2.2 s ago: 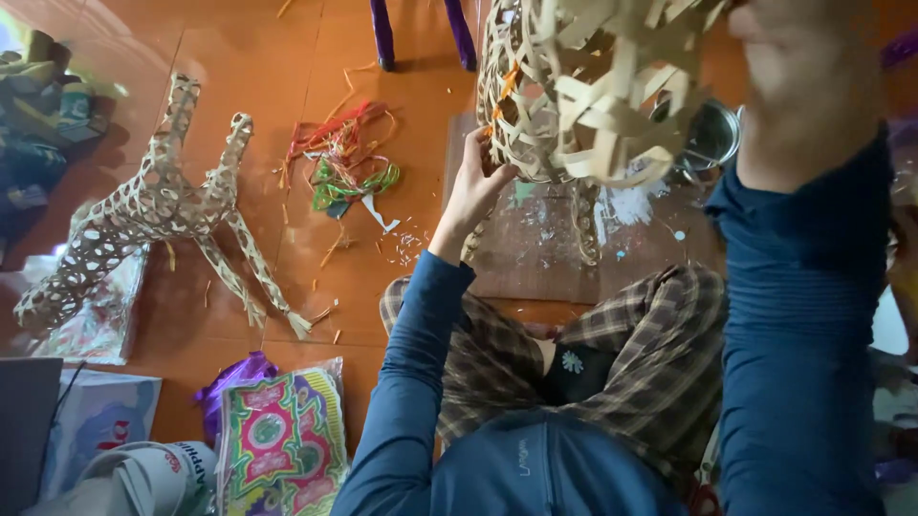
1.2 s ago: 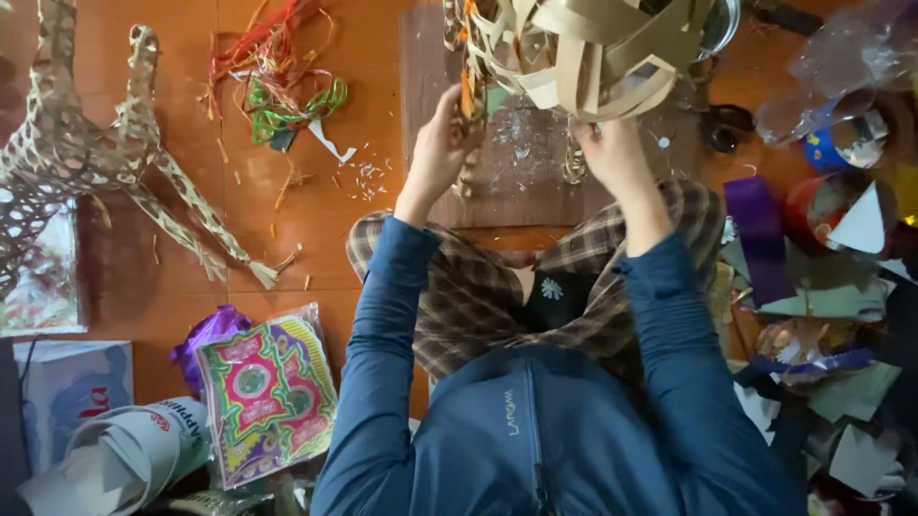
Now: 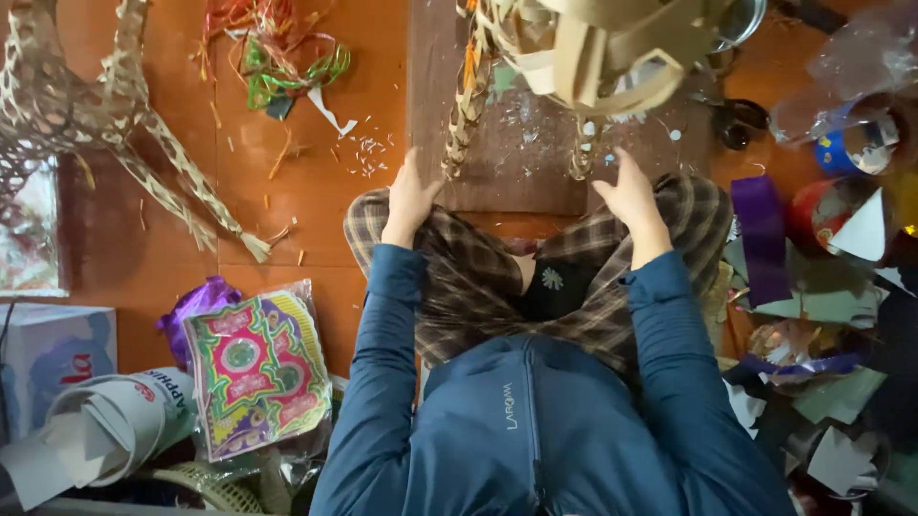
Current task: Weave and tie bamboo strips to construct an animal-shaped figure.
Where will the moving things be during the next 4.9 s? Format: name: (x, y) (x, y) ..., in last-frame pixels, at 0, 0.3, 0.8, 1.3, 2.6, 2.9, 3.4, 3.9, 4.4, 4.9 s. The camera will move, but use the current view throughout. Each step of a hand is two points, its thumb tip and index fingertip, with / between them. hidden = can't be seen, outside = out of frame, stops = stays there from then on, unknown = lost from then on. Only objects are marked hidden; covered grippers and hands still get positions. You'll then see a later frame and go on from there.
long orange plastic string: hidden hidden hidden hidden hidden hidden hidden hidden (269, 182) (383, 238)
left hand: (449, 176)/(423, 132) (450, 189)/(436, 156) (449, 190)/(436, 163) (463, 185)/(442, 149) (449, 187)/(435, 146) (379, 161)/(363, 146) (313, 116)/(286, 99) (296, 71)/(279, 64) (291, 219)/(286, 216) (333, 290)/(325, 285)
right hand: (590, 180)/(611, 139) (600, 179)/(609, 157) (588, 189)/(613, 153) (597, 189)/(609, 154) (574, 196)/(587, 201) (514, 224)/(506, 197) (476, 192)/(481, 190) (472, 195)/(476, 190) (448, 176)/(453, 176) (432, 218)/(422, 218)

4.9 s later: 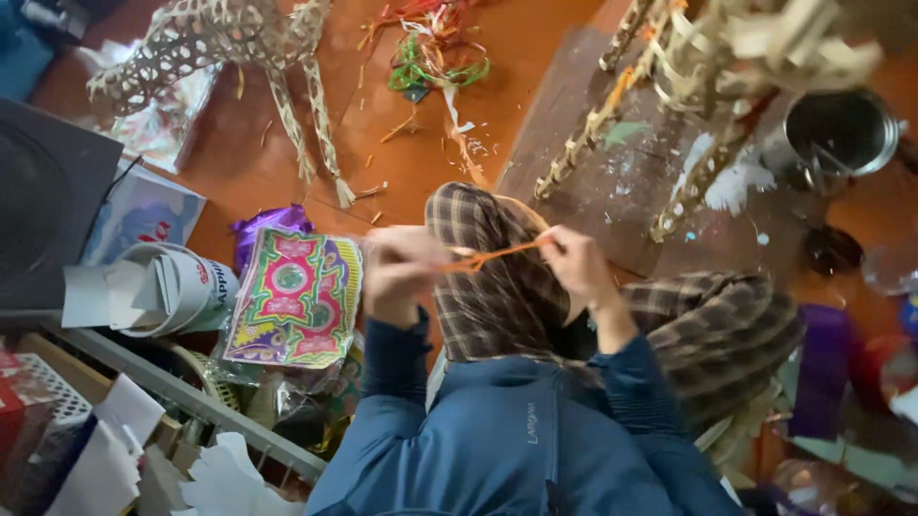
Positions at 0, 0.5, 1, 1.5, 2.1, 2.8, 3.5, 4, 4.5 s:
woven bamboo animal figure with orange ties: (717, 57) (717, 57) (717, 57) (717, 57) (717, 57) (709, 59) (697, 35) (698, 60) (730, 85)
long orange plastic string: (502, 252) (635, 363) (646, 387) (629, 344) (627, 347) (641, 353) (652, 356) (637, 355) (634, 361)
left hand: (454, 282)/(448, 274) (436, 317)/(441, 313) (621, 319)/(625, 307) (622, 265)/(620, 259) (638, 250)/(645, 239) (702, 178)/(692, 168) (708, 159)/(711, 149) (698, 152)/(695, 145) (677, 150)/(674, 135)
right hand: (542, 251)/(533, 247) outside (775, 341)/(764, 327) (670, 313)/(653, 312) (621, 253)/(641, 227) (765, 220)/(762, 230) (740, 219)/(739, 228) (763, 210)/(754, 221) (777, 187)/(778, 197)

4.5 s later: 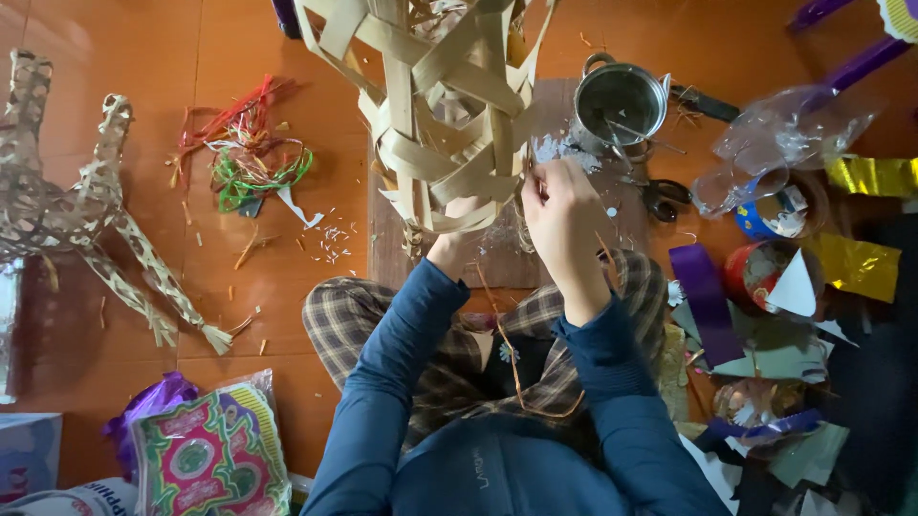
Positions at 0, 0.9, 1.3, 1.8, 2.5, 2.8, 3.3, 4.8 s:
woven bamboo animal figure with orange ties: (452, 107) (523, 64) (497, 64) (498, 65) (521, 68) (516, 71) (487, 61) (505, 90)
long orange plastic string: (512, 365) (616, 274) (607, 269) (595, 271) (527, 312) (525, 312) stops
left hand: (470, 161)/(468, 146) (500, 136)/(488, 114) (480, 135)/(482, 114) (476, 145)/(475, 116) (472, 139)/(484, 133) (502, 139)/(500, 148) (513, 149)/(522, 135) (509, 180)/(520, 172)
right hand: (532, 174)/(534, 183) (492, 152)/(493, 151) (492, 140)/(488, 137) (494, 134)/(486, 112) (525, 158)/(529, 152) (513, 162)/(511, 165) (529, 146)/(531, 138) (542, 154)/(540, 156)

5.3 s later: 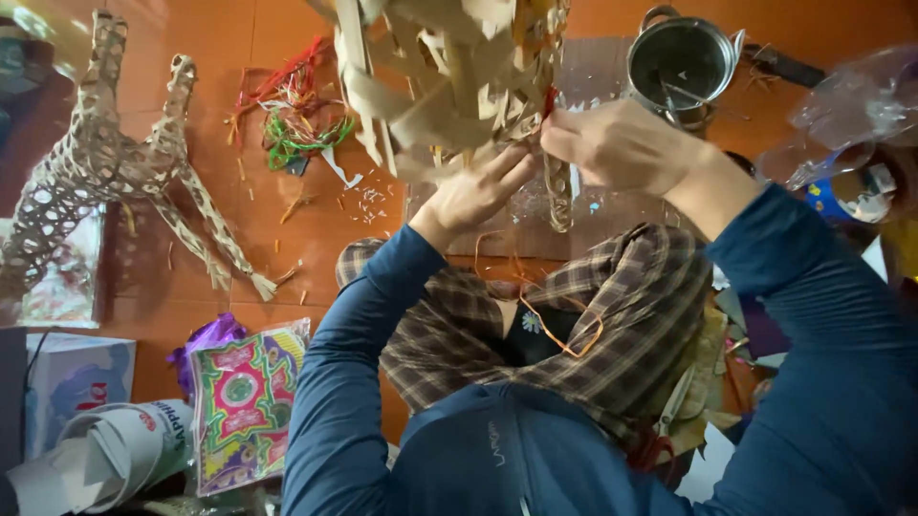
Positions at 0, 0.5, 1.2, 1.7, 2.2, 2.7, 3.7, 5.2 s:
woven bamboo animal figure with orange ties: (466, 79) (469, 71) outside outside (457, 1) (459, 2) (508, 107) (476, 130)
long orange plastic string: (531, 305) (525, 292) (544, 283) (582, 246) (544, 280) (583, 272) (560, 260) (555, 301)
red-handled scissors: (660, 433) hidden hidden hidden hidden hidden hidden (629, 269)
left hand: (517, 177)/(534, 157) (531, 157)/(538, 150) (535, 130)/(541, 134) (525, 117)/(537, 94) (522, 127)/(533, 108) (524, 130)/(512, 129) (538, 163)/(539, 150) (516, 211)/(522, 202)
right hand: (575, 132)/(566, 133) (538, 139)/(541, 154) (538, 133)/(539, 101) (527, 130)/(527, 128) (523, 130)/(522, 125) (527, 122)/(520, 119) (584, 316)/(565, 288) (634, 301)/(627, 246)

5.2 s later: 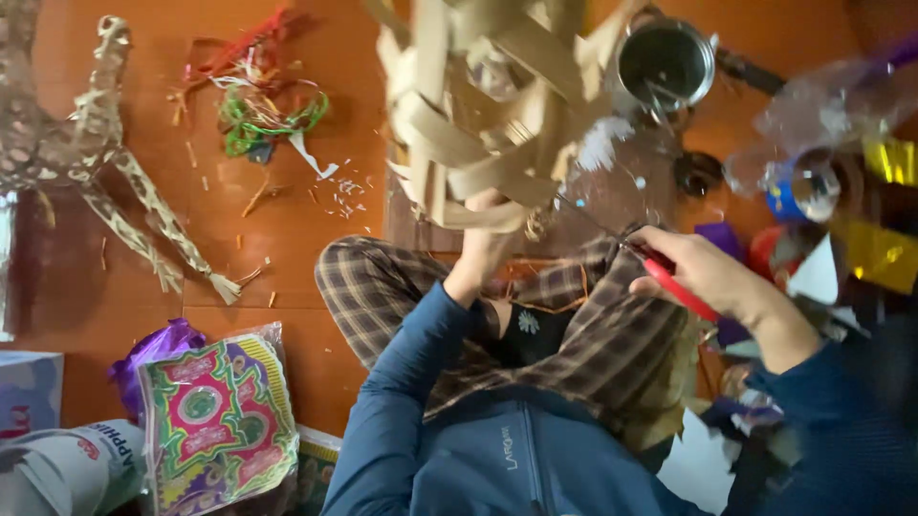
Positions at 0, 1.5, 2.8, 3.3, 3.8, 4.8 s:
woven bamboo animal figure with orange ties: (488, 122) (507, 34) (480, 35) (524, 39) (578, 62) (535, 21)
long orange plastic string: (559, 294) (504, 261) (509, 250) (530, 258) (522, 218) (478, 228)
left hand: (521, 205)/(527, 196) (476, 207)/(478, 202) (530, 130)/(515, 96) (516, 149)/(512, 123) (496, 143)/(512, 107) (504, 138)/(495, 95)
right hand: (637, 292)/(629, 240) (510, 231)/(498, 237) (519, 182)/(542, 167) (571, 182)/(549, 200) (558, 192)/(559, 189) (507, 121)/(499, 113)

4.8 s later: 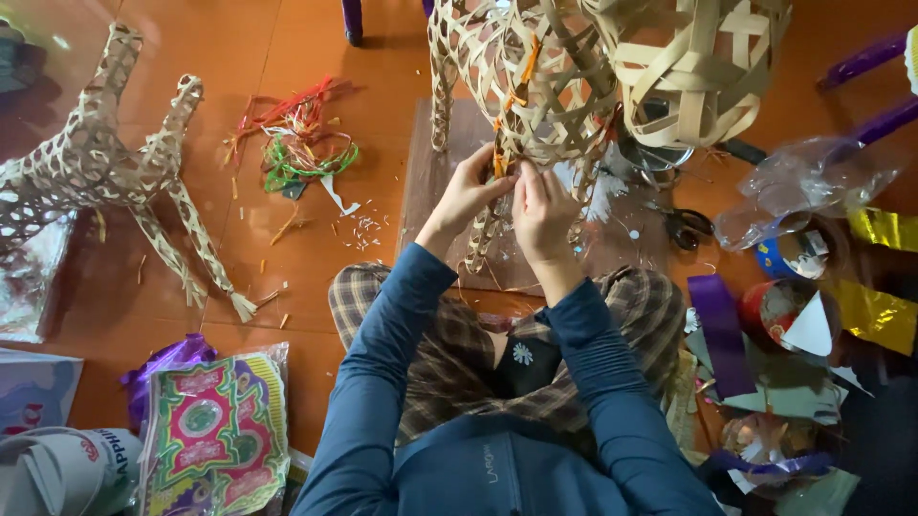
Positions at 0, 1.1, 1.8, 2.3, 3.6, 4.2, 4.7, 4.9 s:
woven bamboo animal figure with orange ties: (552, 86) (554, 106) (560, 112) (555, 115) (549, 111) (550, 110) (559, 126) (575, 133)
long orange plastic string: (495, 258) (498, 270) (509, 273) (502, 271) (497, 268) (496, 271) (510, 287) (516, 291)
left hand: (522, 183)/(516, 148) (483, 144)/(508, 161) (507, 160)/(501, 192) (507, 201)/(493, 156) (496, 183)/(498, 172) (491, 180)/(493, 184) (503, 199)/(496, 199) (514, 210)/(505, 215)
right hand: (526, 167)/(519, 159) (528, 190)/(527, 174) (518, 171)/(523, 185) (507, 166)/(512, 176) (511, 173)/(515, 197) (499, 205)/(504, 199) (524, 211)/(530, 214) (529, 208)/(531, 214)

